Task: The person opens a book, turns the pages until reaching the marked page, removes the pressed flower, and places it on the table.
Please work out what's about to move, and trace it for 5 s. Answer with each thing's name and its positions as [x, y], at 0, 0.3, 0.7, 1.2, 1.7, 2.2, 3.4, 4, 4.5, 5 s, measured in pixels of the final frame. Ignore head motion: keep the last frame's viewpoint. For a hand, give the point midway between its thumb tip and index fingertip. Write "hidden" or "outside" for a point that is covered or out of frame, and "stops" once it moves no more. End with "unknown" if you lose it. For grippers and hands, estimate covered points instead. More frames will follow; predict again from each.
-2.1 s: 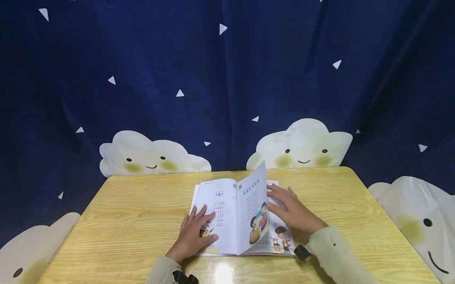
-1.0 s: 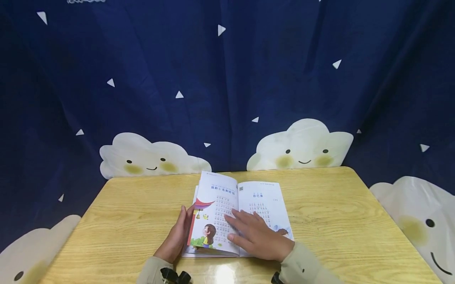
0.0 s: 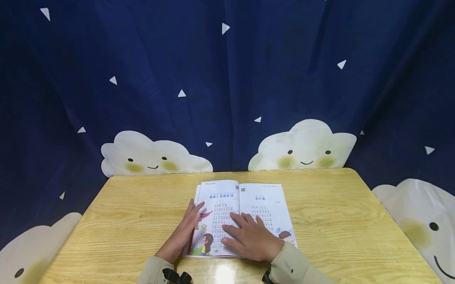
left hand: [205, 206] [219, 224] [222, 229] [222, 229] unknown
right hand: [225, 233] [225, 233] [226, 230] [249, 202] [272, 193] [276, 192] [277, 196] [278, 192] [285, 190] [283, 191]

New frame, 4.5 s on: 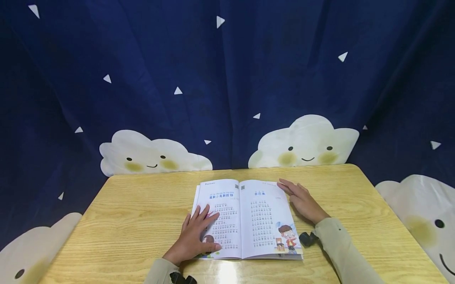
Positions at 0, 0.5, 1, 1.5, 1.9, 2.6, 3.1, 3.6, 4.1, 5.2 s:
right hand: [286, 188] [284, 189] [283, 186] [284, 185] [281, 187] [247, 214] [236, 219] [229, 224] unknown

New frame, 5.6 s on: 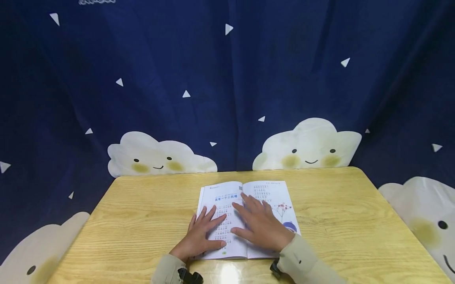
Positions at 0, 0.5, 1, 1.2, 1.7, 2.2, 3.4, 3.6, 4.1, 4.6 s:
pressed pink flower sprig: [283, 209] [281, 209] [283, 209] [283, 209] [283, 210] [280, 212] [313, 200] [316, 201] stops
right hand: [236, 216] [282, 213] [288, 223] [290, 225] [298, 226] [298, 227] [329, 217] [331, 217] [332, 219] [325, 213]

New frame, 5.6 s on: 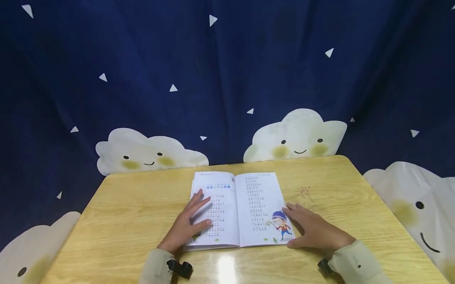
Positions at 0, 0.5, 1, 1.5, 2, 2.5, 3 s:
children's book with yellow cover: [237, 209] [254, 206] [256, 207] [256, 207] [258, 205] [262, 207] hidden
left hand: [212, 208] [178, 186] [182, 188] [186, 194] stops
right hand: [286, 225] [287, 224] [297, 226] [269, 219] [203, 209] [253, 209] unknown

